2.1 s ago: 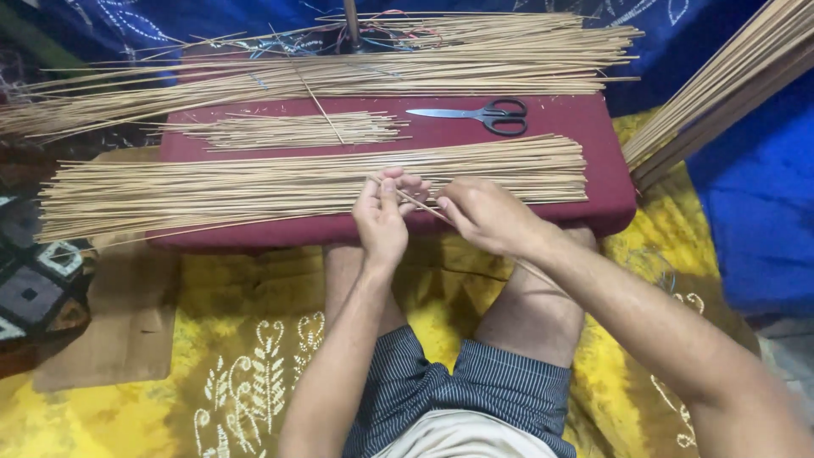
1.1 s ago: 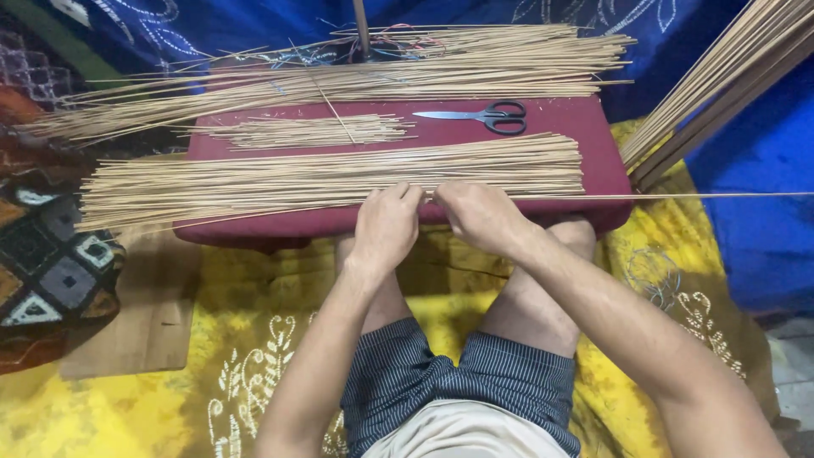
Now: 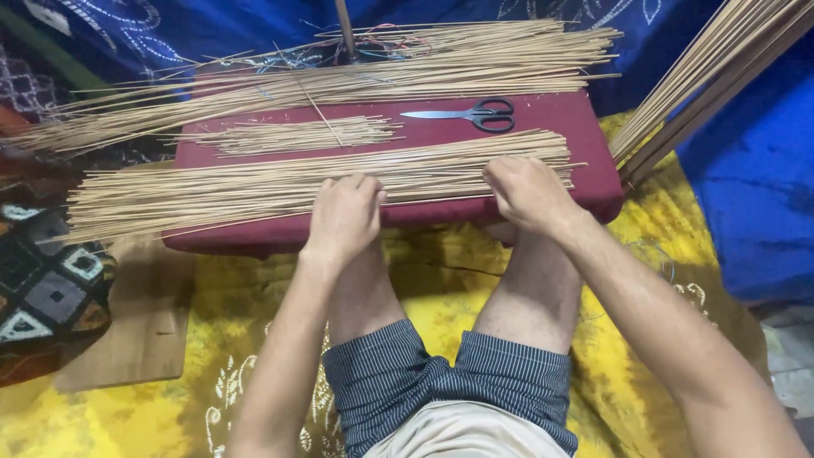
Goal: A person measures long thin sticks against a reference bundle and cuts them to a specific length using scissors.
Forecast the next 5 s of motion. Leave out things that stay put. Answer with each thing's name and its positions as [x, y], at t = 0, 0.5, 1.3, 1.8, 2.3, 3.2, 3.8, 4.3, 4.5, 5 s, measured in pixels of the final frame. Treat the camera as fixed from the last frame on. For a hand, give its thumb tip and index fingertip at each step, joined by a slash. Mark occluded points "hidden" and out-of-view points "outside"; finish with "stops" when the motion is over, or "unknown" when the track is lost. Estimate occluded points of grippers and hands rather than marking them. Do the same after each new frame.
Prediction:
long thin stick: [318, 200] [302, 177] [334, 154] hidden hidden hidden hidden hidden hidden hidden
left hand: [380, 196]/[378, 191] [396, 168]/[399, 171] [439, 150]/[436, 146] [406, 156]/[402, 142] [367, 168]/[357, 148] [370, 166]/[358, 146] [318, 158]/[312, 163] [385, 168]/[377, 143] [463, 158]/[453, 130] [505, 193]/[489, 121]
right hand: [496, 183]/[494, 182] [554, 156]/[544, 151] [581, 140]/[585, 133] [553, 164]/[576, 128] [546, 178]/[579, 131] [554, 130]/[552, 130] [573, 138]/[561, 125] [614, 129]/[585, 113] [622, 123]/[596, 113] [589, 146]/[576, 123]

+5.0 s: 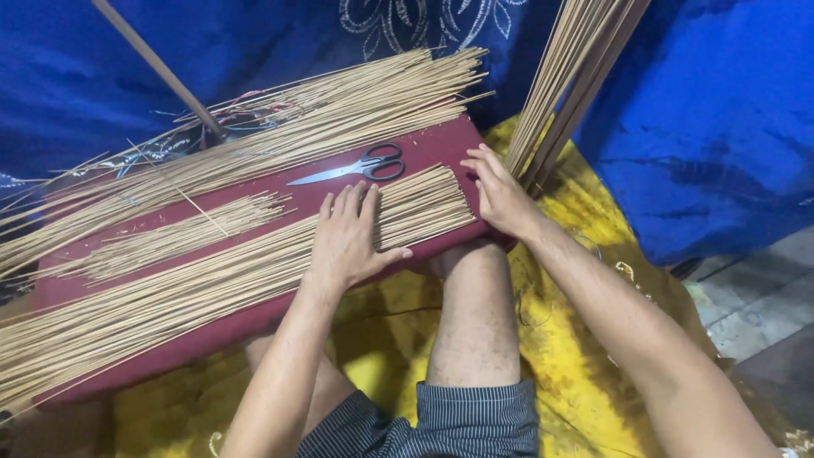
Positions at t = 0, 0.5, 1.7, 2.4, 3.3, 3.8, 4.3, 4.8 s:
right hand: [481, 182]/[461, 164] [476, 189]/[458, 170] [473, 194]/[464, 171] [475, 185]/[466, 169] [465, 179]/[469, 164] [464, 172]/[472, 161] [465, 169]/[472, 159] [459, 168]/[469, 154]

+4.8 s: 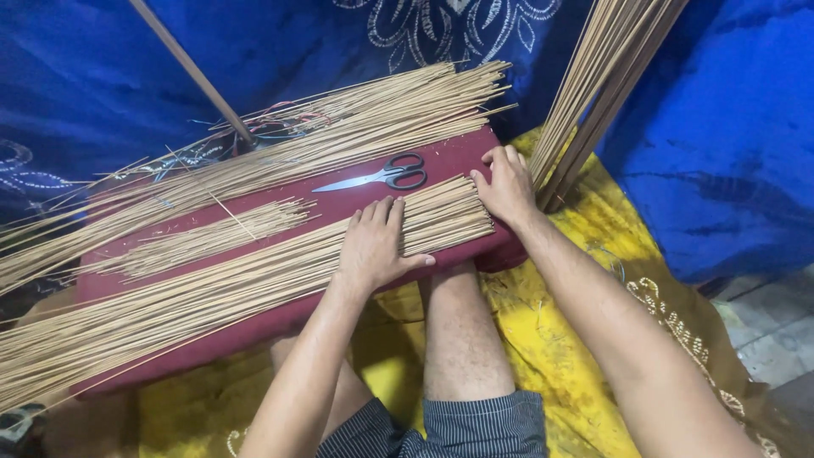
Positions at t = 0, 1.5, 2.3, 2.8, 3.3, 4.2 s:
short thin stick: [225, 209] [225, 209] [225, 209] [225, 209] [225, 209] [180, 218]
left hand: [432, 261]/[399, 199] [433, 262]/[398, 198] [431, 262]/[398, 198] [432, 262]/[398, 198] [432, 262]/[396, 197] [217, 287]/[199, 274]
right hand: [477, 177]/[487, 163] [477, 179]/[485, 168] [479, 180]/[486, 168] [477, 182]/[486, 168] [483, 176]/[486, 168] [235, 226]/[244, 220]

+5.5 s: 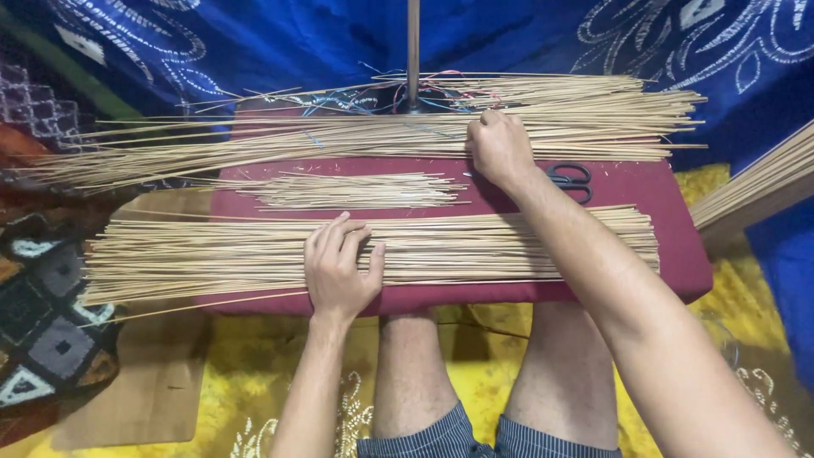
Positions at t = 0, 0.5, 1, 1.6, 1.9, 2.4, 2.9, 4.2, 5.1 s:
long thin sticks: hidden hidden [477, 194] [367, 246] [361, 240] [403, 222] [396, 210] [381, 208] [373, 220]
left hand: [383, 244]/[370, 232] [382, 244]/[371, 235] [398, 257]/[388, 254] [425, 239]/[426, 231] [455, 250]/[460, 231] [543, 213]/[548, 216] [518, 218]/[520, 215] [498, 217]/[491, 216] [506, 224]/[505, 221]
right hand: [473, 143]/[475, 140] [486, 138]/[485, 132] [501, 200]/[500, 197] [581, 235]/[583, 234] [587, 243]/[589, 243] [662, 220]/[661, 216] [645, 217]/[649, 217] [627, 213]/[630, 212] [667, 217]/[667, 215]

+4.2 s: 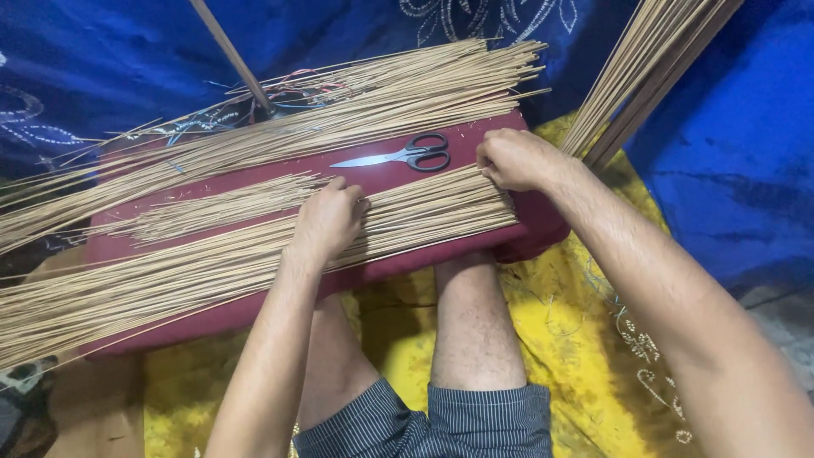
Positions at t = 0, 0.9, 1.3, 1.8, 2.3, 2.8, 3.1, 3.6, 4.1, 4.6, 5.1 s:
long thin sticks: [242, 225] [218, 241] [203, 263] [212, 337] [207, 345] [195, 349] [211, 339] [231, 312] [234, 314] [285, 282] [353, 272]
left hand: [360, 206]/[358, 206] [354, 213]/[350, 210] [333, 231]/[335, 235] [335, 272]/[336, 293] [339, 275]/[340, 297] [341, 276]/[342, 290] [364, 280]/[371, 282] [334, 281]/[347, 270] [320, 270]/[327, 273] [301, 270]/[303, 272] [276, 294]/[286, 285]
right hand: [488, 172]/[492, 171] [504, 169]/[506, 167] [496, 183]/[493, 169] [468, 201]/[482, 176] [476, 197]/[487, 175] [471, 209]/[491, 170] [395, 269]/[387, 243] [436, 252]/[434, 256] [380, 266]/[377, 260] [411, 257]/[410, 254] [425, 267]/[413, 259]

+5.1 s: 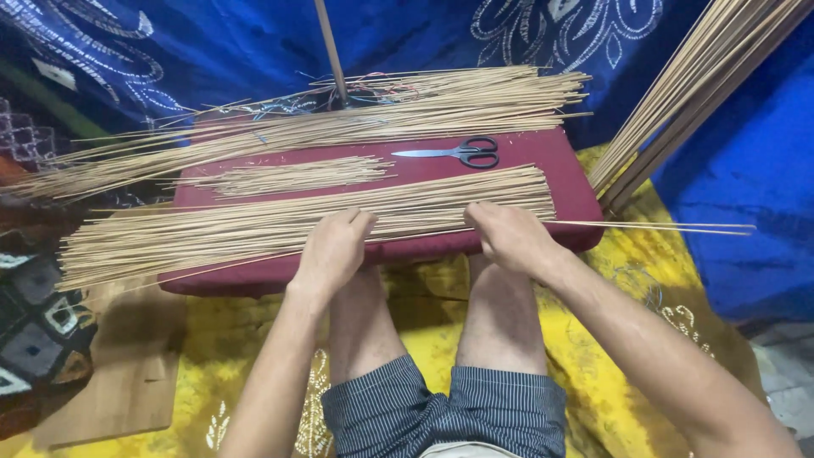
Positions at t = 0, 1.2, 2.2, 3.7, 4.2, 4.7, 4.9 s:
black-handled scissors: [455, 153] [455, 153] [455, 153] [451, 150] [404, 190] [390, 187] [387, 187]
long thin sticks: [426, 224] [485, 253] [486, 243] [447, 247] [452, 252] [448, 249] [445, 248]
left hand: [360, 231]/[370, 224] [388, 231]/[390, 233] [353, 203]/[350, 201] [370, 206]/[380, 197] stops
right hand: [487, 230]/[477, 223] [446, 246]/[437, 244] [454, 227]/[444, 230] [473, 168]/[473, 149] [410, 214]/[442, 192] [406, 192]/[418, 176] [401, 196]/[416, 176]

